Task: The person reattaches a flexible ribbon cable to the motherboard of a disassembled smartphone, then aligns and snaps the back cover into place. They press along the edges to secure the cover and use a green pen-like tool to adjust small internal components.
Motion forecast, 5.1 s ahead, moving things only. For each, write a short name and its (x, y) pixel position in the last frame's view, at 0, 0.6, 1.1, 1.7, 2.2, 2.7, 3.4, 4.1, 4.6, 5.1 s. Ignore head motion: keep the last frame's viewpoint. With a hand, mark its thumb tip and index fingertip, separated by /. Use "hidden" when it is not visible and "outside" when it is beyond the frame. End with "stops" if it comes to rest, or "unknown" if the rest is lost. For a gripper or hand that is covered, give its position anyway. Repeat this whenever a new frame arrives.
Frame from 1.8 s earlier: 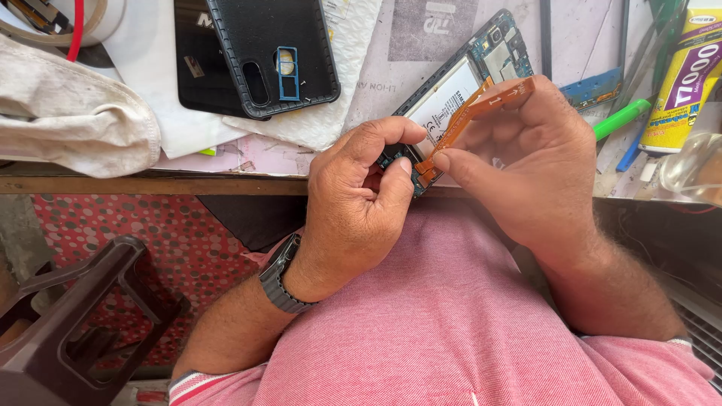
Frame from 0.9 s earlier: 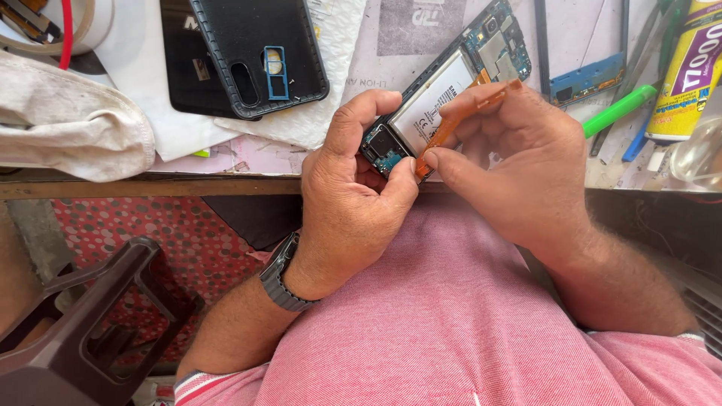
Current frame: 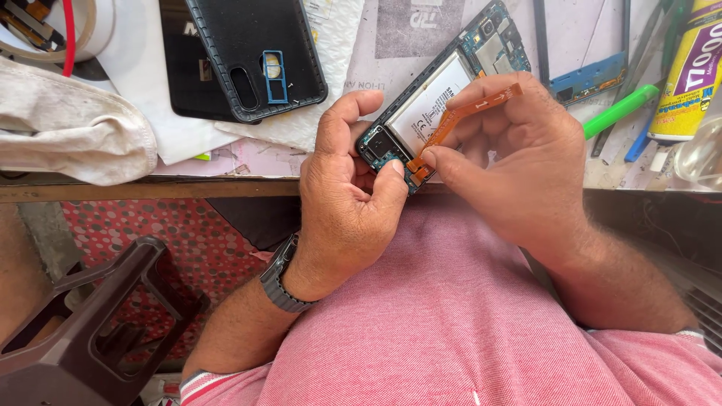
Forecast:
disassembled smartphone: (443, 99) (441, 102) (444, 101) (445, 103) (400, 137) (438, 81) (458, 56) (413, 95) (411, 93) (417, 92)
orange ribbon cable: (452, 118) (450, 120) (450, 120) (447, 124) (400, 155) (439, 95) (424, 79) (396, 117) stops
left hand: (396, 162)/(372, 91) (397, 163)/(371, 90) (409, 166)/(374, 90) (411, 167)/(377, 82) (385, 190)/(352, 127) (403, 153)/(369, 75) (411, 163)/(359, 84) (423, 132)/(415, 96) (420, 136)/(407, 90) (422, 135)/(406, 91)
right hand: (429, 151)/(457, 101) (429, 153)/(456, 103) (431, 153)/(458, 101) (426, 160)/(452, 106) (398, 184)/(404, 139) (443, 155)/(475, 89) (436, 147)/(435, 98) (436, 172)/(419, 127) (435, 182)/(425, 142) (439, 185)/(426, 144)

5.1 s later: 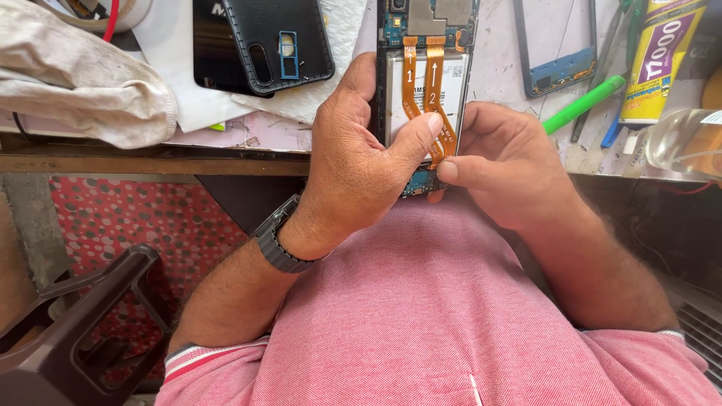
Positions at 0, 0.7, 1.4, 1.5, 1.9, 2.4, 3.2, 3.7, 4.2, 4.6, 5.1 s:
disassembled smartphone: (425, 83) (430, 84) (432, 80) (429, 82) (404, 85) (371, 108) (383, 113) stops
orange ribbon cable: (411, 108) (416, 110) (414, 97) (412, 97) (390, 97) (356, 113) (370, 118) (371, 125) (373, 126) (371, 123) (367, 121)
left hand: (431, 116)/(417, 80) (426, 139)/(421, 83) (428, 166)/(410, 84) (423, 169)/(409, 111) (395, 155)/(385, 115) (359, 174)/(355, 150) (369, 178)/(363, 161) (372, 178)/(364, 164) (379, 170)/(364, 159) (376, 169)/(362, 155) (374, 169)/(359, 159)
right hand: (444, 166)/(432, 133) (444, 167)/(440, 135) (446, 160)/(437, 133) (440, 158)/(433, 136) (442, 160)/(454, 149) (377, 89)/(359, 72) (380, 78)/(365, 78) (403, 152)/(366, 146) (404, 155)/(371, 147) (397, 153)/(369, 139) (394, 154)/(363, 136)

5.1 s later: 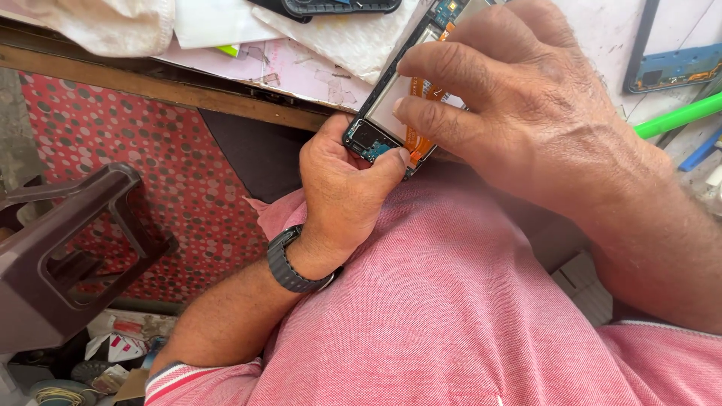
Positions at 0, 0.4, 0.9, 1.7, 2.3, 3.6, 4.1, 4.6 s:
disassembled smartphone: (431, 81) (443, 89) (506, 74) (447, 84) (447, 81) (456, 82) (460, 86) (462, 84)
orange ribbon cable: (415, 90) (424, 99) (488, 94) (437, 122) (441, 123) (447, 132) (451, 137) (451, 138)
left hand: (404, 149)/(389, 133) (393, 152)/(402, 143) (464, 181)/(463, 155) (465, 159)/(455, 126) (476, 158)/(466, 125) (478, 163)/(468, 131) (476, 170)/(472, 130) (477, 166)/(472, 125)
right hand: (439, 143)/(408, 111) (471, 130)/(487, 104) (505, 162)/(498, 128) (497, 173)/(491, 147) (497, 169)/(488, 144) (499, 170)/(494, 146) (505, 171)/(503, 143) (511, 171)/(505, 139)

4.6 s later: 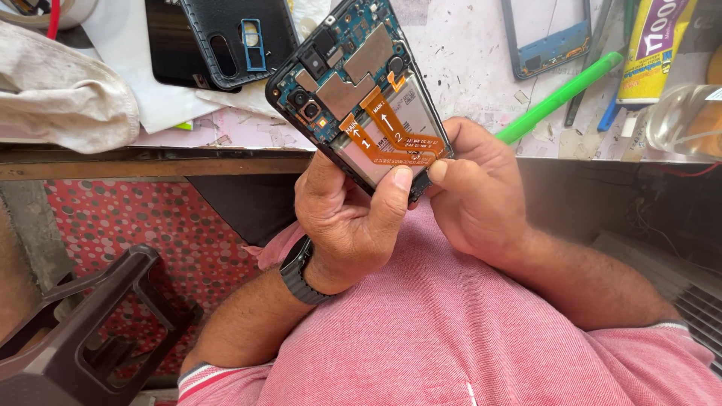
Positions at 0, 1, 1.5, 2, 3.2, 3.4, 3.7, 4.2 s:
disassembled smartphone: (367, 111) (370, 112) (359, 101) (353, 90) (433, 131) (453, 151) (450, 160) (452, 158)
orange ribbon cable: (375, 155) (379, 160) (351, 135) (342, 123) (413, 161) (429, 180) (433, 193) (434, 193)
left hand: (397, 171)/(380, 140) (397, 176)/(383, 146) (378, 160)/(365, 118) (396, 167)/(352, 107) (419, 182)/(412, 119) (429, 198)/(428, 138) (427, 182)/(429, 136) (425, 172)/(435, 136)
right hand: (438, 166)/(424, 141) (436, 173)/(424, 148) (426, 180)/(416, 154) (413, 190)/(408, 157) (444, 165)/(442, 111) (448, 150)/(459, 102) (441, 154)/(448, 114) (449, 148)/(455, 114)

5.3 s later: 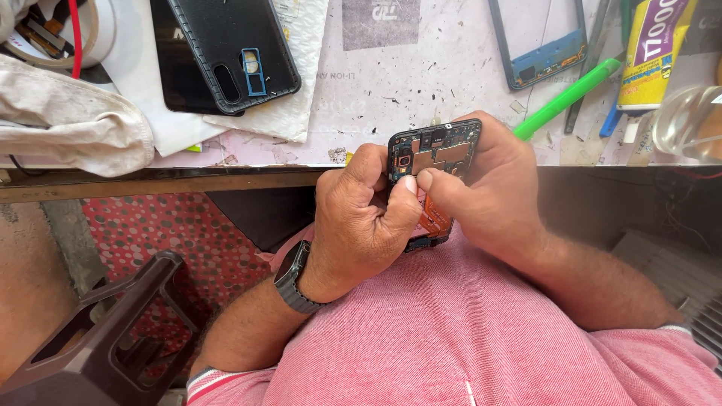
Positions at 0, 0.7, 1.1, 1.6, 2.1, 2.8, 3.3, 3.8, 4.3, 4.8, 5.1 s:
disassembled smartphone: (432, 180) (414, 176) (401, 181) (411, 175) (402, 166) (373, 132) (372, 133) (374, 133) (377, 136) (378, 131) (382, 130)
orange ribbon cable: (422, 213) (405, 202) (391, 207) (400, 198) (390, 179) (373, 162) (360, 153) (370, 164) (372, 166) (376, 161) (379, 162)
left hand: (408, 176)/(400, 173) (388, 160)/(390, 160) (381, 168)/(382, 152) (393, 194)/(395, 156) (392, 188)/(385, 151) (382, 179)/(358, 145) (366, 170)/(352, 123) (377, 183)/(354, 138) (388, 181)/(363, 142) stops
right hand: (427, 176)/(435, 152) (425, 175)/(423, 135) (420, 201)/(412, 162) (428, 181)/(422, 151) (423, 194)/(416, 147) (434, 190)/(422, 172) (444, 220)/(409, 182) (433, 205)/(418, 188) (428, 209)/(421, 187) (442, 196)/(426, 180) (434, 199)/(427, 177)

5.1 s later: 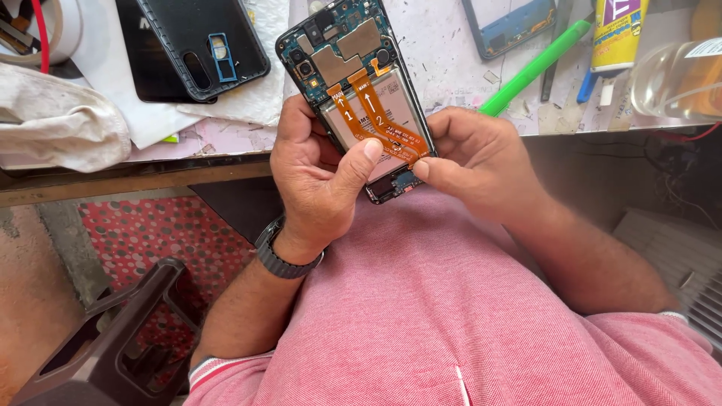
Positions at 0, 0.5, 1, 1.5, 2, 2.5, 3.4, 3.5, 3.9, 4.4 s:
disassembled smartphone: (359, 98) (361, 98) (391, 117) (398, 146) (404, 151) (411, 152) stops
orange ribbon cable: (359, 132) (364, 136) (385, 150) (387, 172) (393, 180) (398, 183) (400, 187) stops
left hand: (370, 143)/(344, 109) (375, 145)/(349, 111) (396, 157)/(378, 112) (385, 137)/(380, 105) (391, 147)/(386, 109) (397, 148)/(393, 113) (420, 142)/(399, 99) (422, 137)/(399, 94) (421, 136)/(404, 96) (414, 136)/(402, 96)
right hand: (419, 166)/(410, 145) (420, 170)/(410, 141) (414, 153)/(399, 102) (421, 150)/(398, 112) (436, 130)/(411, 112) (443, 132)/(422, 111) (443, 127)/(427, 102) (441, 124)/(425, 100) (443, 122)/(423, 102) (438, 129)/(422, 105)

